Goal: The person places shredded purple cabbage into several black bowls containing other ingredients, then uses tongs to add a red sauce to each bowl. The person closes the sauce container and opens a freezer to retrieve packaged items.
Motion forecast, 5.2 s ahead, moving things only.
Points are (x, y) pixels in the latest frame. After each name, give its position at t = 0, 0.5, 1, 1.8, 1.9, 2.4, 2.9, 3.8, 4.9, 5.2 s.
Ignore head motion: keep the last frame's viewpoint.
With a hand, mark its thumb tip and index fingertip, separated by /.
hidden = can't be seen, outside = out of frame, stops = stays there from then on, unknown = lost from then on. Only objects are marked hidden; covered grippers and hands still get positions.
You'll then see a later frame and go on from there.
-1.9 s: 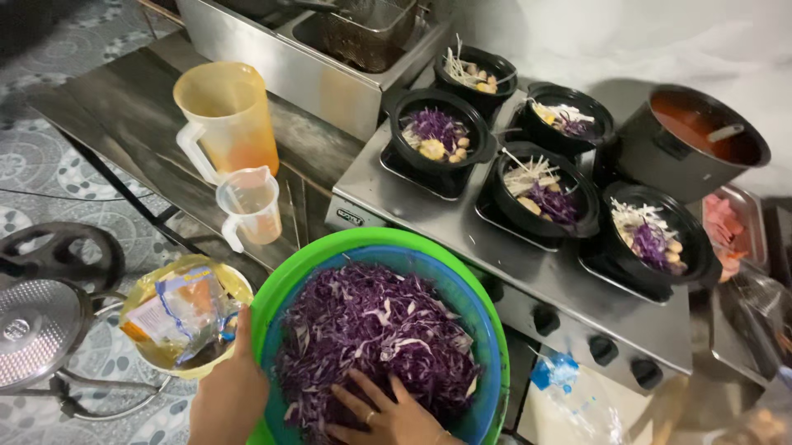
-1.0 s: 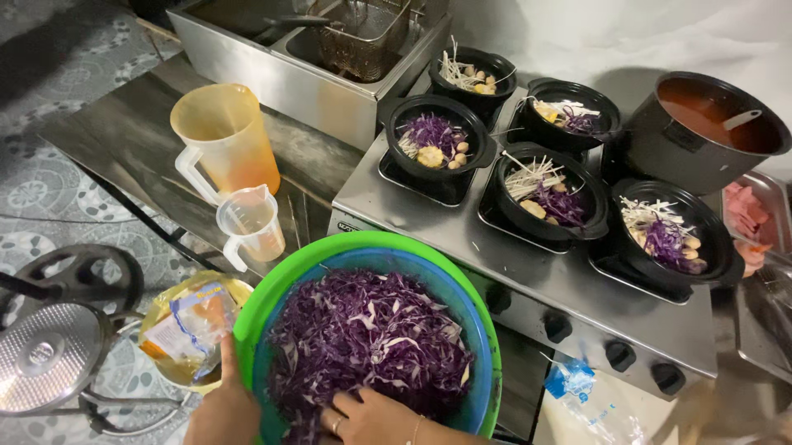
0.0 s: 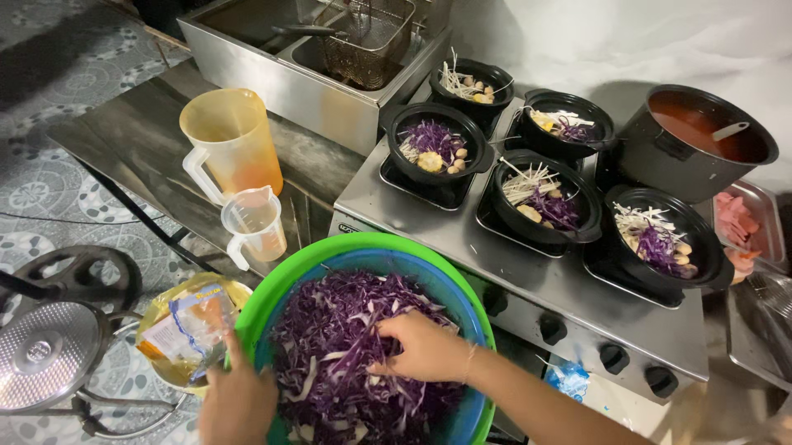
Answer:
green basin with blue colander of shredded cabbage: (365, 347) (362, 352) (370, 361) (381, 366) (381, 366) (385, 368) (392, 368) (395, 368) (386, 370) (377, 360)
handful of shredded purple cabbage: hidden hidden hidden hidden hidden hidden hidden hidden (423, 384) (596, 202)
left hand: (269, 368)/(220, 325) (352, 278)/(333, 240) (359, 290)/(342, 244) (369, 293)/(352, 246) (368, 292)/(353, 245) (367, 293)/(354, 248) (370, 294)/(357, 248) (372, 294)/(359, 249) (360, 286)/(358, 242) (339, 303)/(334, 260)
right hand: (372, 373)/(378, 354) (380, 390)/(373, 352) (405, 349)/(402, 338) (414, 342)/(404, 328) (391, 350)/(375, 332) (360, 413)/(354, 402) (334, 414)/(317, 397) (353, 431)/(323, 414) (428, 410)/(416, 392) (583, 207)/(567, 198)

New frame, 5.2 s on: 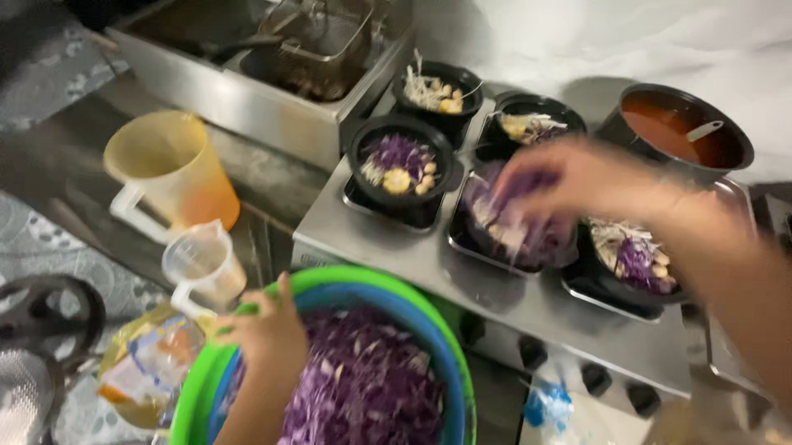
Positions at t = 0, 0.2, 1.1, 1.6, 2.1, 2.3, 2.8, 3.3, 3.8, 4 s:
green basin with blue colander of shredded cabbage: (329, 377) (321, 370) (298, 408) (309, 418) (319, 403) (324, 401) (333, 390) stops
handful of shredded purple cabbage: (526, 210) (607, 89) (557, 100) (424, 129) stops
left hand: (286, 320)/(278, 275) (253, 345)/(241, 305) (246, 370)/(213, 330) (267, 359)/(236, 324) (285, 335)/(264, 299) (283, 335)/(268, 294) (281, 305)/(277, 284) (290, 311)/(279, 286) (283, 316)/(274, 287) (290, 314)/(277, 286)
right hand: (517, 213)/(504, 202) (579, 92)/(577, 80) (534, 96)/(534, 88) (419, 102)/(414, 91) outside outside outside outside outside (332, 384)/(328, 369)

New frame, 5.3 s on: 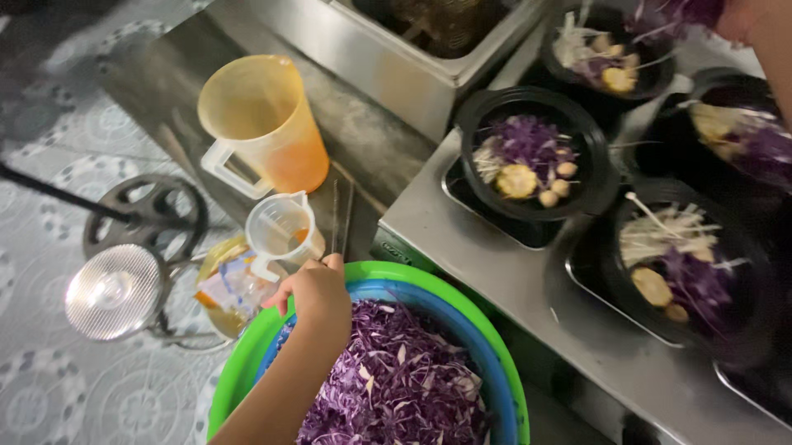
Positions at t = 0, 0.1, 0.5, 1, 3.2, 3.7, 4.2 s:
green basin with blue colander of shredded cabbage: (370, 381) (367, 380) (366, 382) (365, 381) (355, 367) stops
handful of shredded purple cabbage: (626, 59) (641, 36) (630, 45) (643, 37) outside (412, 411) hidden
left hand: (327, 301)/(316, 270) (320, 302)/(309, 273) (317, 306)/(306, 271) (321, 304)/(309, 270) (394, 266)/(352, 258) (398, 255)/(358, 240) (407, 252)/(367, 236)

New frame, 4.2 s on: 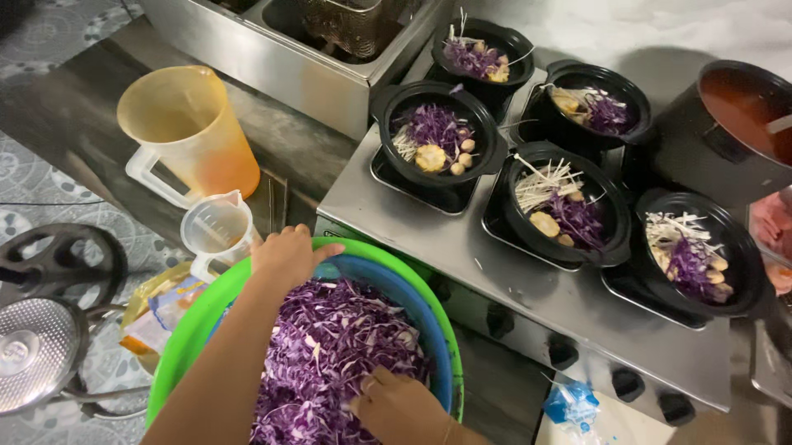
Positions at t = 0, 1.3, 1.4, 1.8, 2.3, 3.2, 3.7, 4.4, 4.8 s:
green basin with blue colander of shredded cabbage: (309, 362) outside outside outside outside outside outside outside outside
left hand: (343, 247)/(303, 240) (443, 340)/(390, 320) (510, 400)/(450, 361) outside outside outside outside outside outside
right hand: (361, 419)/(357, 407) outside outside outside outside outside outside outside outside

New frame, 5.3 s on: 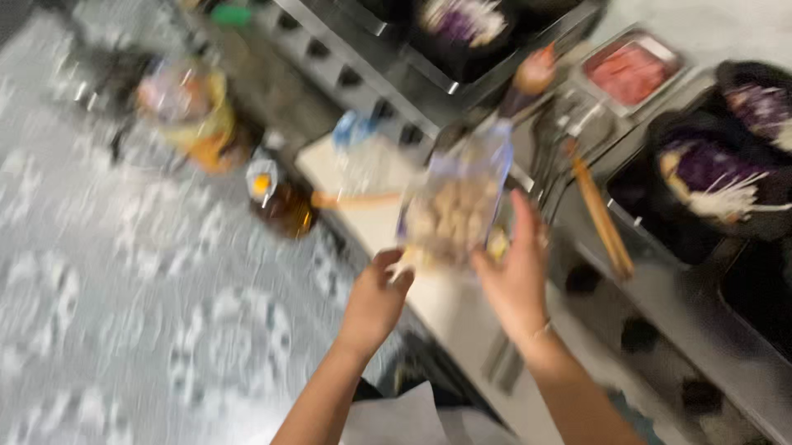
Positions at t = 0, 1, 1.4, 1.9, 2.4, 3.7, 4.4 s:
clear plastic tub with bag of meatballs: (453, 220) (508, 372) (587, 439) outside stops
metal tongs: hidden (560, 210) (560, 210) (560, 210) (567, 199) (660, 282) (691, 345)
wire skimmer with metal handle: (567, 130) (567, 130) (567, 130) (567, 130) (567, 130) (575, 184) (765, 242)
left hand: (407, 278)/(396, 256) (449, 356)/(472, 333) (509, 387)/(517, 364) (487, 216)/(477, 191) (501, 219)/(499, 217) (548, 236)/(532, 229) (728, 276)/(706, 264)
right hand: (472, 249)/(506, 201) (488, 415)/(506, 408) outside (530, 257)/(576, 241) (533, 261)/(558, 255) (571, 327)/(596, 317) (586, 370)/(609, 364)

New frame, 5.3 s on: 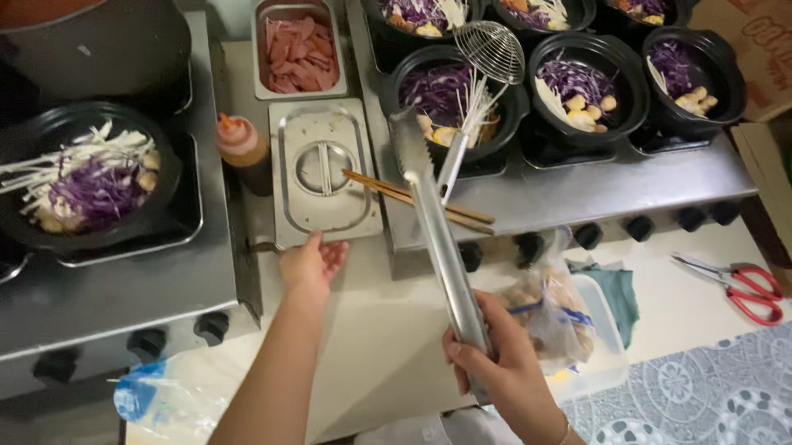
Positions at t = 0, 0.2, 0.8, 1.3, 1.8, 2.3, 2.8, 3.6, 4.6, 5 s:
metal tongs: (439, 247) (448, 272) (437, 312) (429, 355) (445, 347) (443, 341) (503, 341) (426, 343) (407, 292) (394, 297)
steel pan of red sauce: (324, 179) (324, 187) (344, 332) (341, 344) (334, 332) stops
rectangular steel lid: (324, 171) (324, 179) (351, 316) (352, 322) (351, 315) (352, 308) (333, 304) (125, 392) (141, 414) (149, 414)
left hand: (318, 233)/(324, 241) (319, 243)/(324, 254) (329, 421)/(334, 428) (357, 428)/(366, 416) (350, 406)/(356, 404) (360, 412)/(362, 401) (350, 371)/(360, 352) outside outside outside
right hand: (454, 351)/(452, 300) (463, 373)/(461, 327) (433, 400)/(443, 368) (412, 427)/(428, 399) (438, 421)/(450, 386) (438, 413)/(446, 379) (483, 409)/(488, 380) (434, 375)/(432, 340) (435, 333)/(432, 311) (422, 329)/(426, 315)

